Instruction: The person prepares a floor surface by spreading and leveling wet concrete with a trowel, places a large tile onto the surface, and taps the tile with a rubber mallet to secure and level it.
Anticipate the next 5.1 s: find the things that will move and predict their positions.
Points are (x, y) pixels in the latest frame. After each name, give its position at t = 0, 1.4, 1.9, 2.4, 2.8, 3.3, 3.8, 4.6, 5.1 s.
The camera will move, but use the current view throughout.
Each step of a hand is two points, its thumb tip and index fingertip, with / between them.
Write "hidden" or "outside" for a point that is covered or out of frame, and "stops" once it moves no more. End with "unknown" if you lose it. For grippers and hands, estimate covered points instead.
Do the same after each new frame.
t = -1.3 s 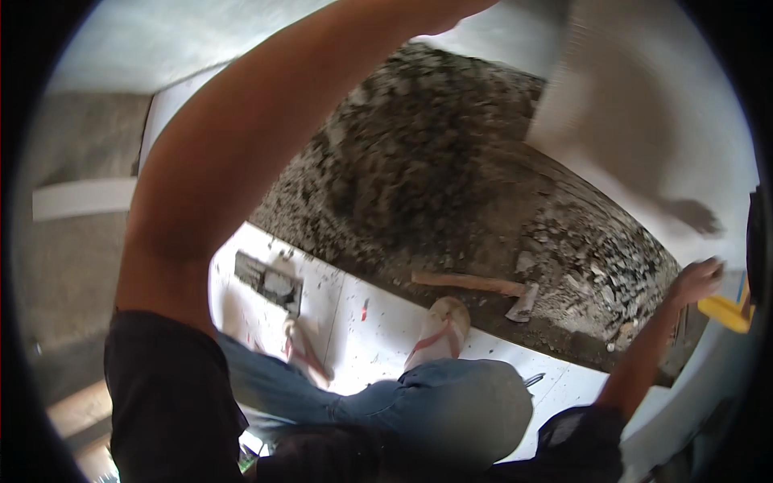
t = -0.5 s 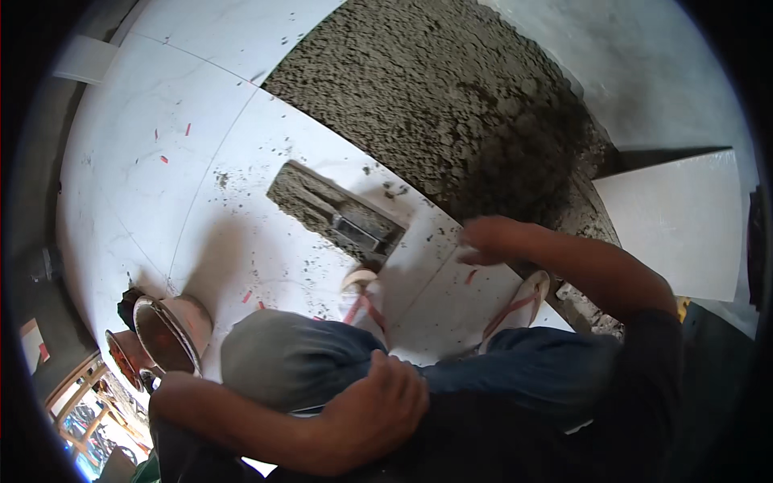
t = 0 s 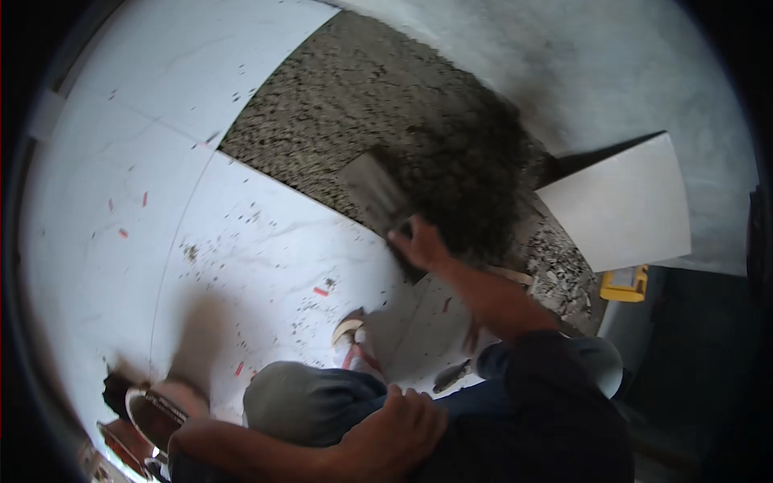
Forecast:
long rectangular trowel: (386, 211) (518, 118) (505, 114) (498, 178) (481, 208) (490, 224) (473, 245) (498, 163) (464, 199)
left hand: (416, 436)/(437, 407) (407, 326)/(394, 300) (404, 317)/(393, 292) (433, 326)/(431, 290) (452, 347)/(448, 309) (457, 360)/(455, 322) (453, 374)/(450, 332) (445, 356)/(442, 317) (443, 332)/(434, 297)
right hand: (392, 231)/(409, 220) (509, 136)/(510, 140) (501, 133)/(505, 134) (489, 200)/(492, 204) (473, 233)/(477, 235) (487, 253)/(492, 253) (470, 273)/(478, 273) (489, 187)/(494, 183) (464, 232)/(467, 231)

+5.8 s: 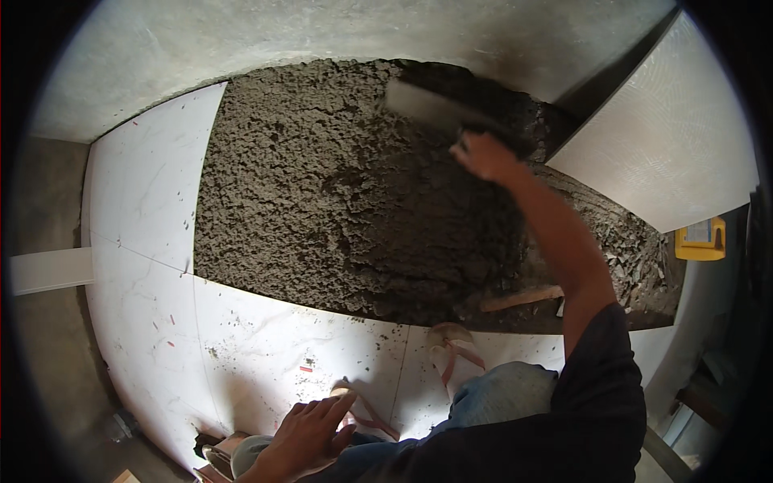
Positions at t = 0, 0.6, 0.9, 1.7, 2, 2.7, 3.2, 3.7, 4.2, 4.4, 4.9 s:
long rectangular trowel: (459, 118) (394, 145) (379, 125) (473, 208) (457, 178) (320, 218) (450, 245) (443, 227) (382, 276) (482, 265) (645, 300)
wooden-handled hatchet hammer: (529, 296) (529, 296) (529, 296) (537, 295) (531, 311) (174, 382) (191, 398) (202, 404) (184, 403) (190, 408) hidden
left hand: (355, 433)/(352, 396) (355, 432)/(351, 397) (351, 432)/(350, 395) (508, 306)/(506, 285) (512, 323)/(503, 306) (180, 418)/(194, 422) (179, 413)/(184, 406) (182, 397)/(188, 421) (170, 394)/(183, 402) (178, 407)/(187, 389) (161, 371)/(165, 363)
right hand: (452, 149)/(465, 141) (393, 176)/(404, 171) (375, 163)/(388, 160) (465, 251)/(482, 247) (454, 223)/(466, 220) (349, 237)/(347, 224) (473, 270)/(481, 255) (400, 264)/(418, 263) (349, 301)/(366, 303) (458, 299)/(465, 298) (629, 290)/(632, 303)

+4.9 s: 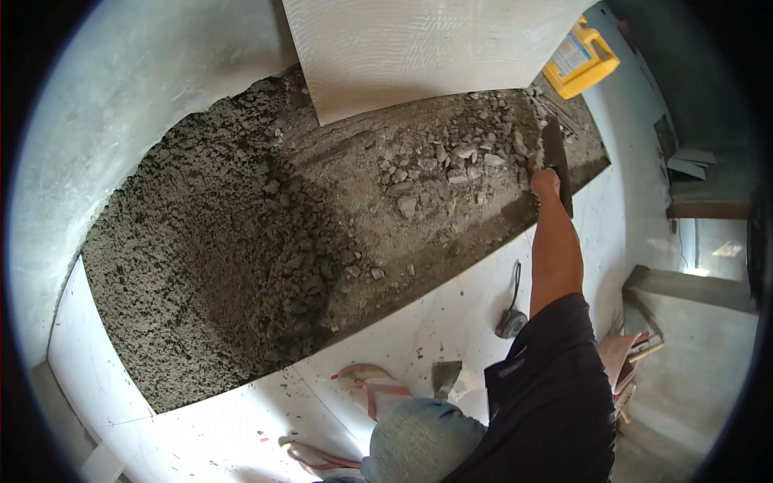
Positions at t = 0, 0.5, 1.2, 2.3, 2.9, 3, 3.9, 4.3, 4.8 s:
long rectangular trowel: (557, 164) (479, 144) (522, 144) (388, 171) (382, 178) (375, 189) (363, 182) (339, 189) (347, 198)
wooden-handled hatchet hammer: hidden hidden hidden outside outside outside (151, 476) stops
left hand: outside outside outside outside outside outside (144, 482)/outside stops
right hand: (531, 167)/(546, 175) (448, 174)/(463, 171) (502, 152)/(513, 158) (357, 191)/(373, 196) (363, 205)/(381, 204) (352, 227)/(370, 228) (332, 204)/(350, 207) (321, 208)/(340, 202) (334, 230)/(348, 217)

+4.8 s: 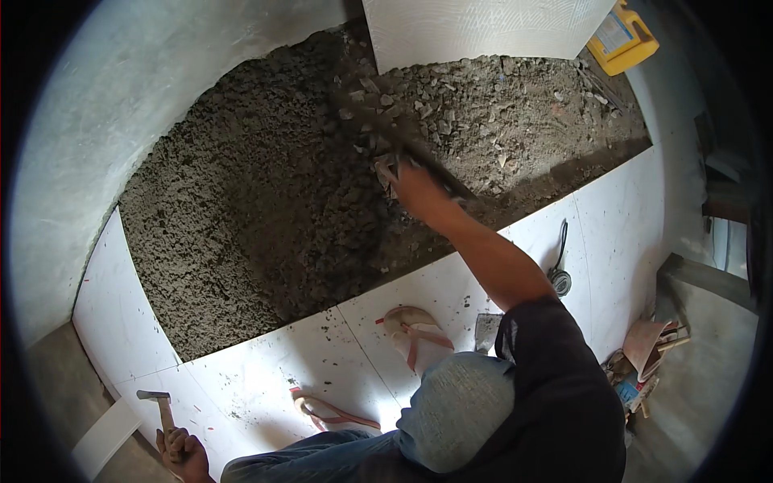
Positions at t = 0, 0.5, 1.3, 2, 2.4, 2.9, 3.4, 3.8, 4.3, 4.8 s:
long rectangular trowel: (405, 142) (423, 141) (408, 170) (387, 140) (336, 74) (284, 106) (352, 238) (355, 285) (330, 233) (271, 262)
wooden-handled hatchet hammer: (167, 419) (167, 418) (171, 431) (171, 422) (178, 431) (189, 461) (176, 438) (178, 442) (183, 447) (183, 454)
left hand: (157, 429)/(164, 434) (155, 428)/(165, 432) (162, 446)/(170, 448) (162, 443)/(171, 444) (165, 449)/(173, 447) (175, 468)/(183, 463) (168, 458)/(178, 455) (171, 465)/(180, 463) (174, 469)/(181, 466) (177, 475)/(186, 470)
right hand: (391, 172)/(404, 161) (399, 185)/(417, 184) (399, 199)/(415, 205) (372, 155)/(386, 159) (331, 104)/(345, 85) (283, 131)/(291, 116) (375, 269)/(386, 255) (380, 306)/(385, 289) (348, 262)/(366, 243) (298, 286)/(310, 267)

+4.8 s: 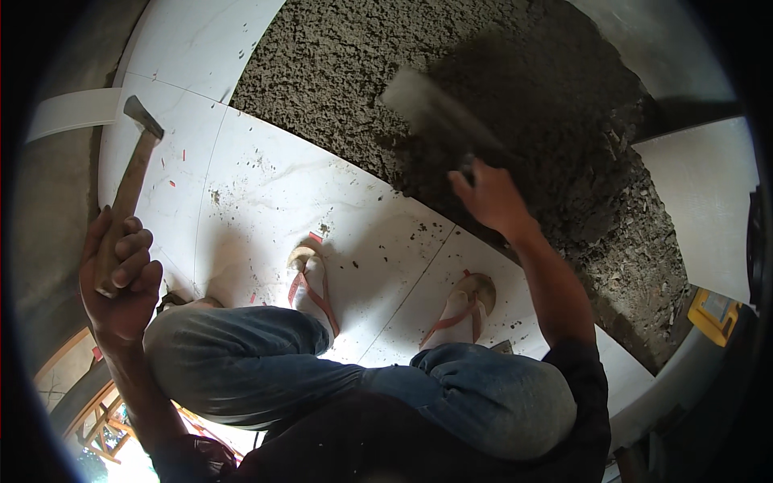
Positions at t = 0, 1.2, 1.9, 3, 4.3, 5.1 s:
long rectangular trowel: (457, 135) (426, 148) (457, 123) (458, 10) outside (379, 17)
wooden-handled hatchet hammer: (128, 188) (230, 264) (222, 256) stops
left hand: (107, 218)/(126, 223) (248, 268)/(253, 276) (323, 295)/(321, 289) (266, 138)/(250, 129) (274, 137)/(259, 127) (276, 139)/(261, 129)
right hand: (457, 179)/(474, 177) (427, 187)/(447, 184) (459, 157)/(479, 164) (426, 4)/(435, 12) outside (381, 38)/(404, 30)

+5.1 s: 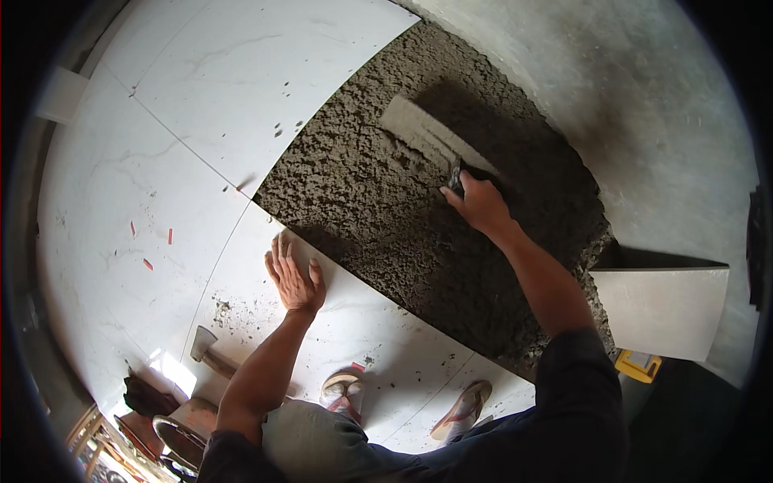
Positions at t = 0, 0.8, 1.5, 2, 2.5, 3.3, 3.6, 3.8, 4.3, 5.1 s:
long rectangular trowel: (447, 151) (462, 215) (486, 269) (442, 295) (541, 278) (485, 339) (458, 322) (431, 316) (468, 355) (573, 245)
left hand: (312, 259)/(291, 240) (311, 255)/(291, 235) (404, 278)/(397, 246) (286, 308)/(263, 270) (377, 338)/(365, 305) (366, 374)/(378, 356) (392, 406)/(410, 398) (377, 419)/(389, 414) (389, 415)/(408, 407) (272, 351)/(268, 334)
right hand: (449, 181)/(463, 173) (454, 265)/(474, 260) (461, 305)/(472, 304) (409, 311)/(419, 309) (525, 292)/(536, 291) (484, 364)/(497, 357) (429, 349)/(439, 340) (403, 337)/(409, 336) (465, 386)/(480, 370) (558, 242)/(561, 243)

